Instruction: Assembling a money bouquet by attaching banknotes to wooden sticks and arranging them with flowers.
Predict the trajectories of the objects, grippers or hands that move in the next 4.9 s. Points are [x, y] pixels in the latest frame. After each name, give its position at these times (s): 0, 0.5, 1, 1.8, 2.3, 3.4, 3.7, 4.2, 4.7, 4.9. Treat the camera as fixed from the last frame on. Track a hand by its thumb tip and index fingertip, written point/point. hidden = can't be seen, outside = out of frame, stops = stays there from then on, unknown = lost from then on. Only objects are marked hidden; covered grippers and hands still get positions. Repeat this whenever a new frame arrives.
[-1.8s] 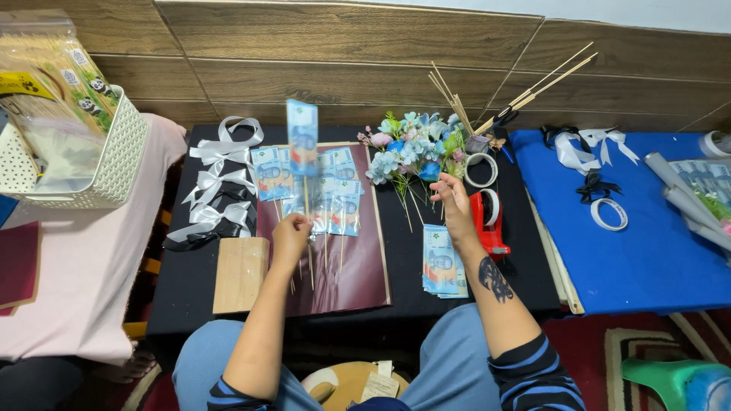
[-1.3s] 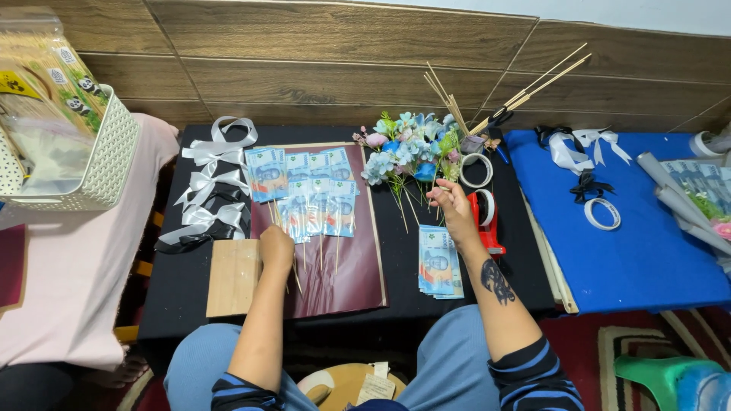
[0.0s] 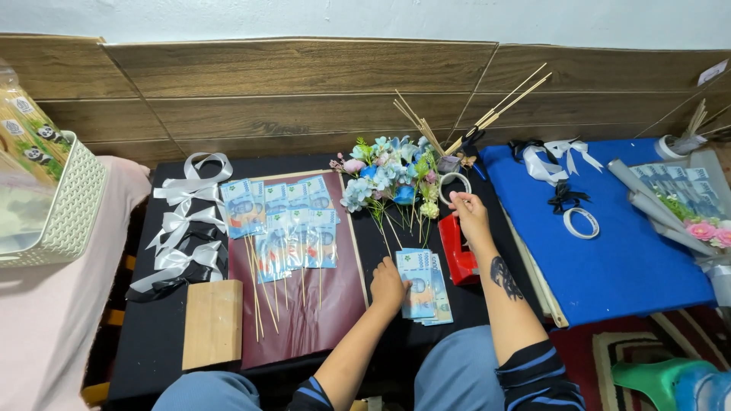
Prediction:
blue banknote: [415, 283] [405, 281] [407, 279] [414, 280] [412, 275] [329, 224] [337, 220] [321, 212] [334, 217] [337, 215]
wooden skewer: hidden [430, 135] [429, 102] [517, 140] [512, 156] [369, 275] [364, 274] [350, 261] [356, 264] [356, 262]
left hand: [410, 283]/[389, 266] [397, 281]/[390, 271] [398, 279]/[391, 270] [423, 295]/[399, 266] [423, 290]/[409, 281] [328, 222]/[335, 219] [334, 227]/[339, 224] [336, 211]/[332, 204] [342, 218]/[337, 209] [354, 225]/[345, 208]
right hand: [450, 193]/[456, 195] [437, 138]/[436, 135] [433, 117]/[423, 110] [541, 116]/[547, 103] [525, 130]/[547, 115] [360, 248]/[362, 238] [354, 250]/[356, 242] [371, 231]/[368, 233] [350, 259]/[352, 255] [352, 257]/[354, 252]

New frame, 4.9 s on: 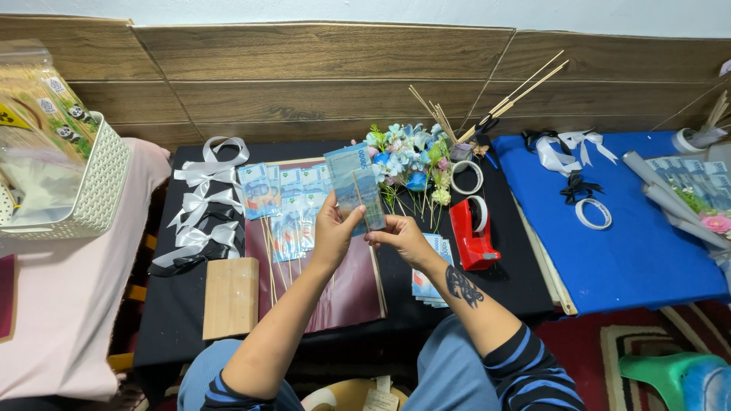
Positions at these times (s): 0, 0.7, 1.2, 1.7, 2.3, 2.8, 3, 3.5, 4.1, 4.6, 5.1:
blue banknote: [355, 190] [347, 186] [351, 189] [398, 215] [408, 208] [407, 210] [403, 207] stops
wooden skewer: [370, 241] [367, 236] [368, 236] [389, 264] [393, 260] [391, 255] stops
left hand: [369, 204]/[361, 188] [353, 212]/[348, 205] [359, 213]/[354, 206] [402, 237]/[398, 227] [404, 246]/[401, 237] [396, 245]/[393, 235] stops
right hand: [366, 237]/[368, 233] [365, 251]/[362, 248] [380, 236]/[376, 221] [385, 202]/[407, 211] [402, 190]/[416, 197] [434, 189]/[434, 183] [486, 203]/[487, 198] [488, 251]/[485, 247] [489, 260]/[493, 259] [487, 261]/[491, 261] [495, 273]/[496, 272]

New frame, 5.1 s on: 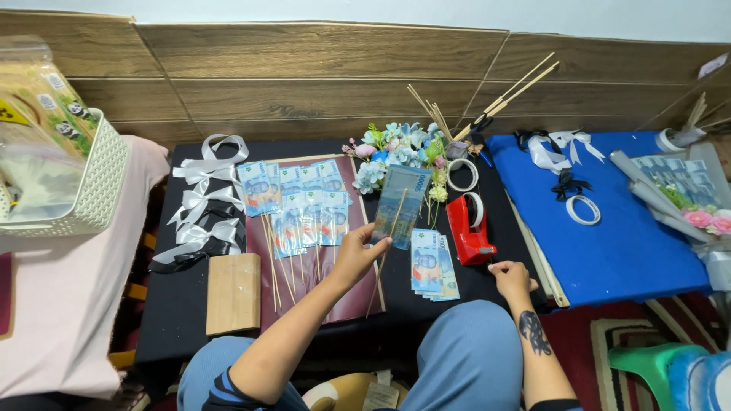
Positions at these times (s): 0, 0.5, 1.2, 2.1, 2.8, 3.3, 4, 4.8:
blue banknote: [401, 205] [405, 212] [407, 211] [425, 197] stops
wooden skewer: [386, 250] [384, 252] [385, 255] [404, 249] stops
left hand: [393, 241]/[389, 231] [388, 244]/[388, 232] [392, 247]/[391, 235] [405, 263]/[404, 242] [407, 267]/[406, 258] stops
right hand: [491, 268]/[491, 268] [420, 214]/[426, 212] [413, 202]/[419, 190] [427, 189]/[432, 194] [435, 187]/[439, 188] [438, 177]/[434, 175] [488, 247]/[486, 243] [484, 255]/[488, 254]

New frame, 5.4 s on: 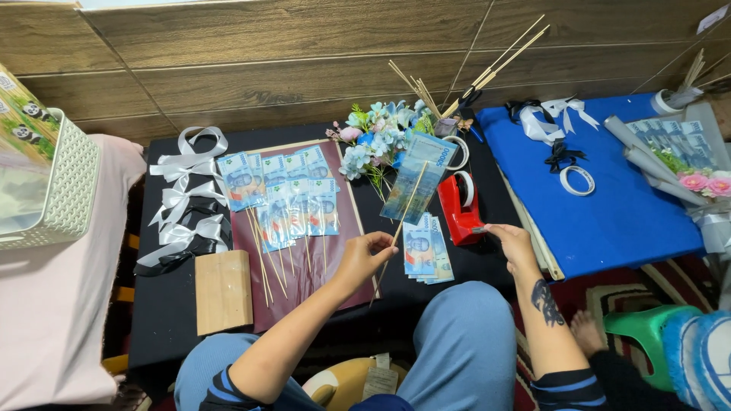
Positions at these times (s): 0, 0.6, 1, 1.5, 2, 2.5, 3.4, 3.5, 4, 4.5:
right hand: [487, 225]/[488, 224] [492, 236]/[489, 237] [481, 230]/[482, 222] [488, 234]/[489, 233] [480, 242]/[479, 241] [502, 240]/[492, 237] [477, 236]/[479, 237] [476, 236]/[479, 237] [483, 221]/[485, 223] [425, 190]/[448, 175]

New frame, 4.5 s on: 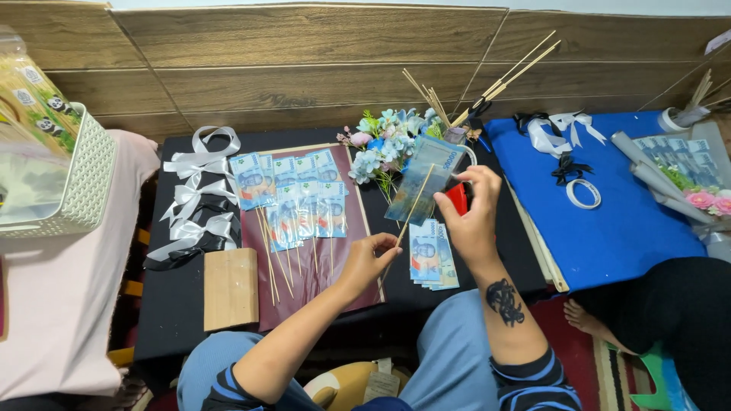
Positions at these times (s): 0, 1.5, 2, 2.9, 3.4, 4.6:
blue banknote: [424, 180] [410, 194] [412, 196] [410, 194] [427, 190] [261, 169]
wooden skewer: [402, 233] [385, 248] [387, 252] [392, 257] [402, 254] [271, 234]
left hand: [401, 251]/[401, 245] [396, 236]/[392, 229] [397, 241]/[394, 230] [399, 239]/[398, 232] [398, 258]/[402, 253] [261, 229]/[263, 231]
right hand: [436, 195]/[459, 181] [405, 219]/[409, 219] [404, 217]/[411, 219] [395, 215]/[398, 222] [412, 206]/[414, 209] [433, 199]/[428, 192]

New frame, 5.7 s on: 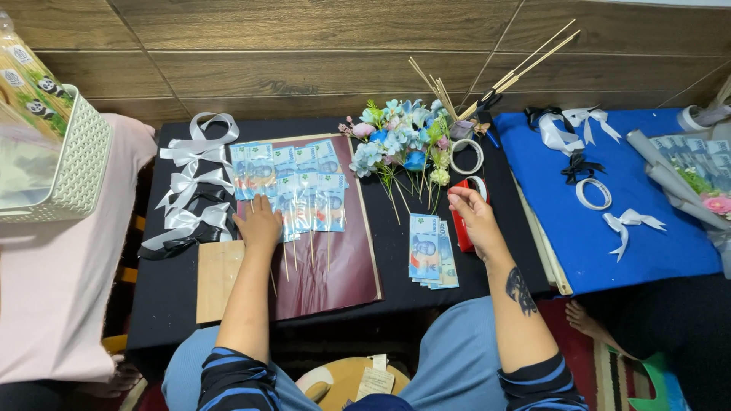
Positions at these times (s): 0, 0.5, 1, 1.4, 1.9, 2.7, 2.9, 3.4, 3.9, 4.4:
wooden skewer: [268, 248] [263, 233] [263, 233] [263, 233] [263, 233] hidden hidden hidden hidden hidden
blue banknote: [424, 247] [424, 247] [435, 248] [435, 242] [426, 217] [353, 172] [353, 168] [345, 173] [330, 181] [326, 173]
wooden skewer: [520, 66] [520, 66] [520, 66] [520, 66] [520, 66] [520, 66] [518, 59] [533, 39] [559, 23] [510, 53]
left hand: [277, 210]/[263, 198] [405, 249]/[399, 238] [433, 262]/[414, 239] [419, 250]/[415, 247] [393, 236]/[394, 232] [323, 222]/[326, 222] [322, 222]/[325, 221] [318, 219]/[321, 218] [309, 205]/[331, 204] [322, 212]/[328, 203]
right hand: [452, 196]/[452, 189] [466, 193]/[466, 185] [473, 193]/[474, 186] [472, 191]/[474, 184] [465, 181]/[470, 174] [517, 85]/[528, 79] [518, 69]/[529, 65] [540, 38]/[538, 34] [577, 9]/[571, 11] [518, 50]/[511, 51]

